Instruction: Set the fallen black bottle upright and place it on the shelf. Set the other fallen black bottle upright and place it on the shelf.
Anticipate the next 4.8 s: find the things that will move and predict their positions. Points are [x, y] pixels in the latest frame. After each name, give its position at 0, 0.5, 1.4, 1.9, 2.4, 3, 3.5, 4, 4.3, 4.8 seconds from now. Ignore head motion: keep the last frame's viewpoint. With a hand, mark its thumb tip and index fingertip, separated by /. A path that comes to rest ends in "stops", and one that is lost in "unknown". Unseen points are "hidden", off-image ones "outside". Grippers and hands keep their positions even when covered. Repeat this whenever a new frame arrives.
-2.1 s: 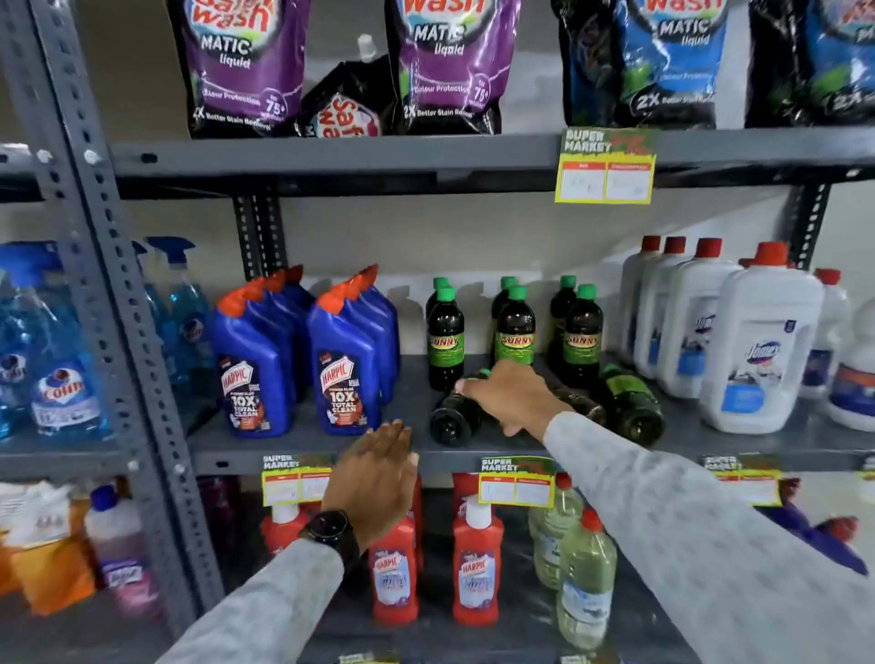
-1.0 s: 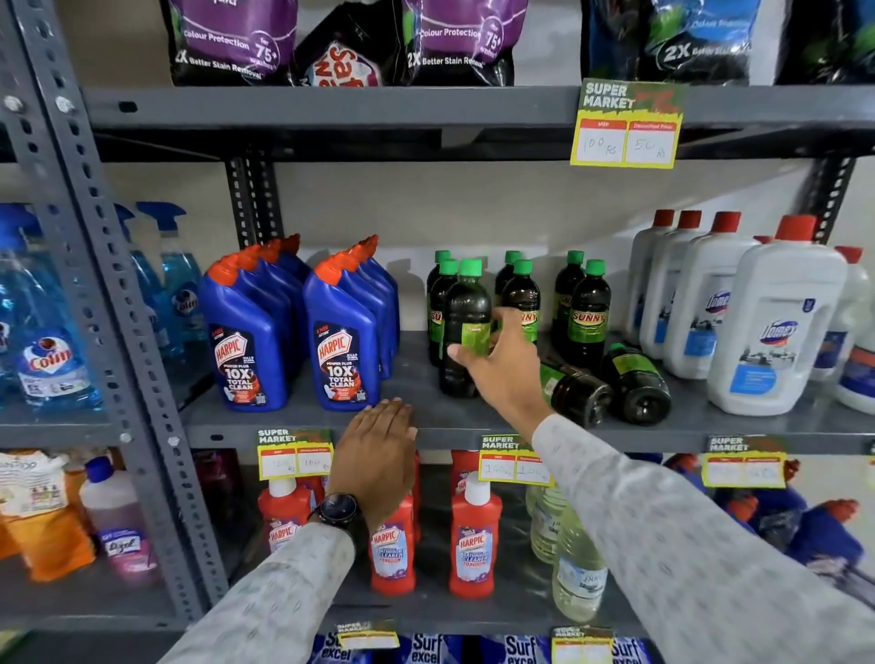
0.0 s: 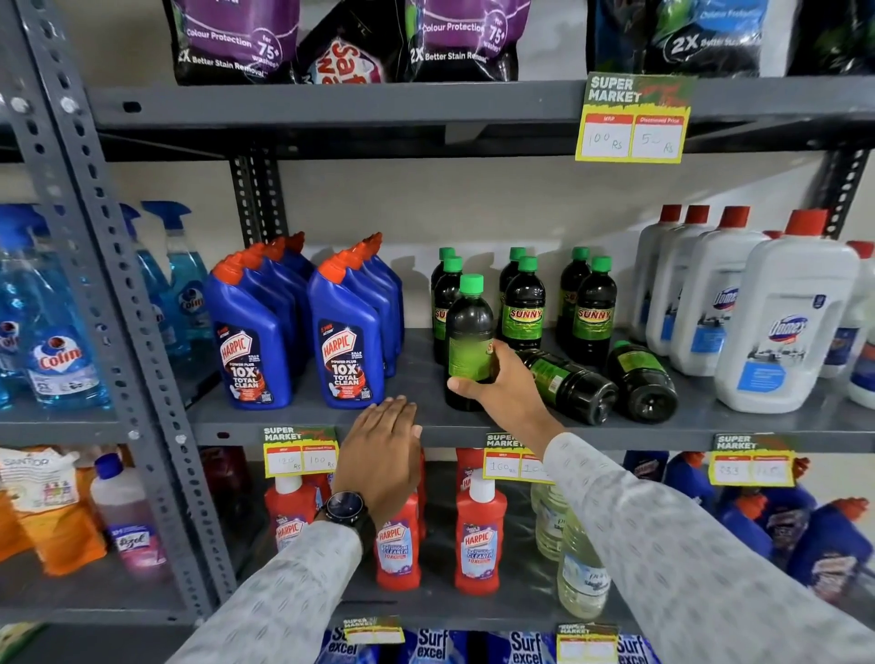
black bottle with green cap: [569, 387] [569, 387] [569, 387] [562, 384] [557, 350] [545, 344] stops
left hand: [415, 428]/[409, 408] [416, 429]/[409, 408] [420, 429]/[412, 409] [439, 406]/[424, 391] [437, 408]/[425, 394] stops
right hand: [449, 383]/[472, 349] [453, 385]/[469, 354] [451, 391]/[482, 349] [531, 368]/[555, 352] [528, 340]/[561, 330] [524, 350]/[563, 332] [529, 377]/[548, 343] [531, 382]/[543, 344] [517, 381]/[547, 341] [521, 381]/[554, 340]

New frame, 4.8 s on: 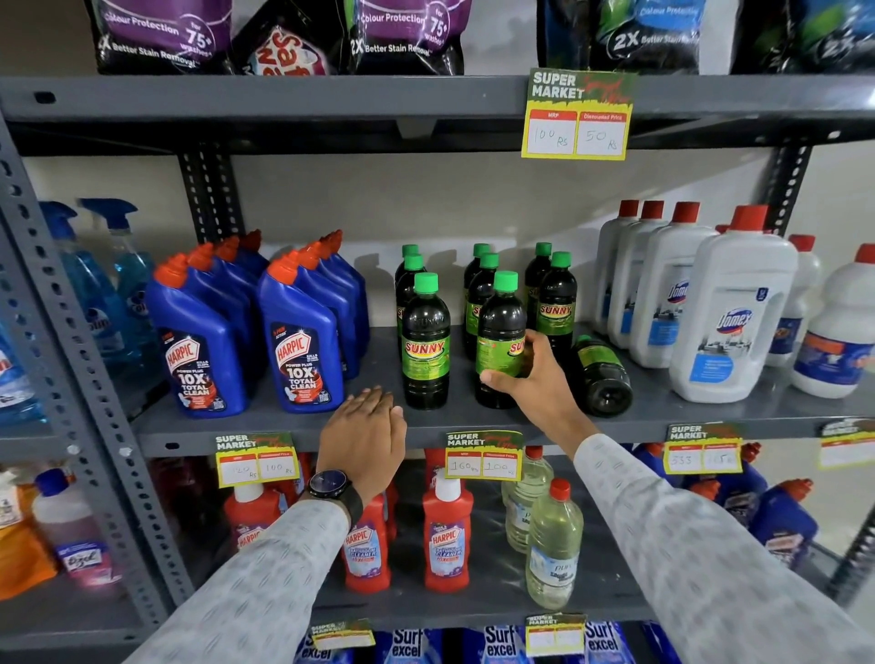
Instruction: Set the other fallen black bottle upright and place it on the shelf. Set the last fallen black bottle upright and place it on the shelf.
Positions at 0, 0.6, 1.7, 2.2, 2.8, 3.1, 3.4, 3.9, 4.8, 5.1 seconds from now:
black bottle with green cap: [599, 374] [599, 374] [597, 376] [574, 331] [567, 342] [573, 341] stops
left hand: [396, 411]/[385, 401] [394, 411]/[385, 401] [395, 410]/[386, 397] [396, 410]/[386, 398] [395, 412]/[385, 403] [395, 411]/[384, 401] [395, 411]/[385, 399] [396, 411]/[385, 399] [417, 391]/[381, 349] [447, 407]/[410, 347]
right hand: [481, 379]/[514, 336] [485, 379]/[517, 344] [573, 352]/[599, 362] [548, 345]/[586, 329] [557, 382]/[570, 345] [545, 377]/[579, 343] [557, 375]/[577, 338] [551, 372]/[586, 338] [521, 385]/[546, 351] [494, 396]/[530, 351]

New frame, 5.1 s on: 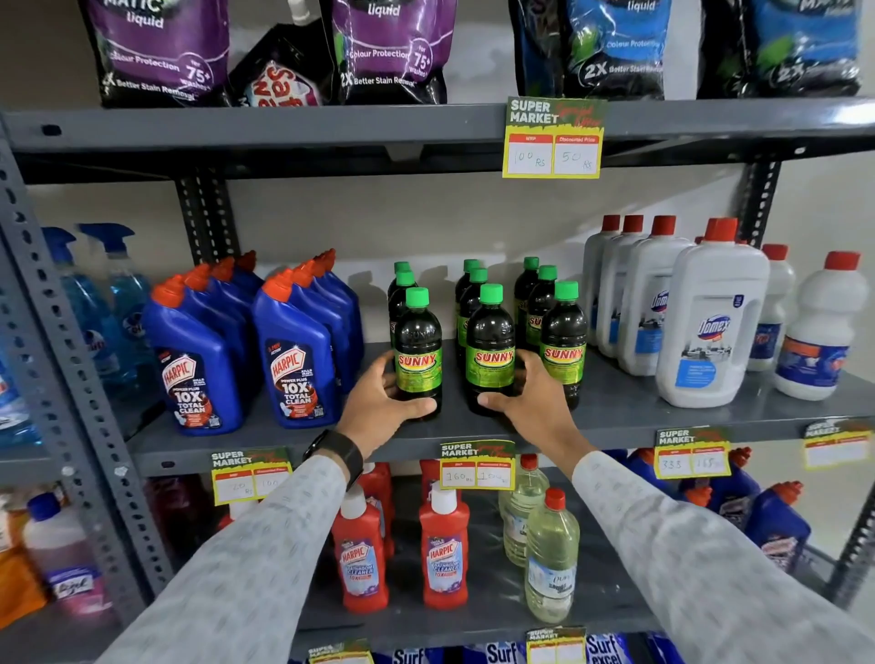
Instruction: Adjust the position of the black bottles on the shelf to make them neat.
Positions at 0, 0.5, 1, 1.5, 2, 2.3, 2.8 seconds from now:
black bottle with green cap: [418, 356] [399, 352] stops
left hand: [435, 411]/[398, 355] [412, 401]/[387, 353] [407, 403]/[384, 355] [391, 425]/[374, 395] [390, 431]/[374, 410] stops
right hand: [480, 400]/[514, 355] [472, 393]/[492, 356] [472, 396]/[492, 356] [531, 385]/[535, 357] [534, 388]/[577, 355] [550, 387]/[586, 358] [553, 390]/[589, 362]

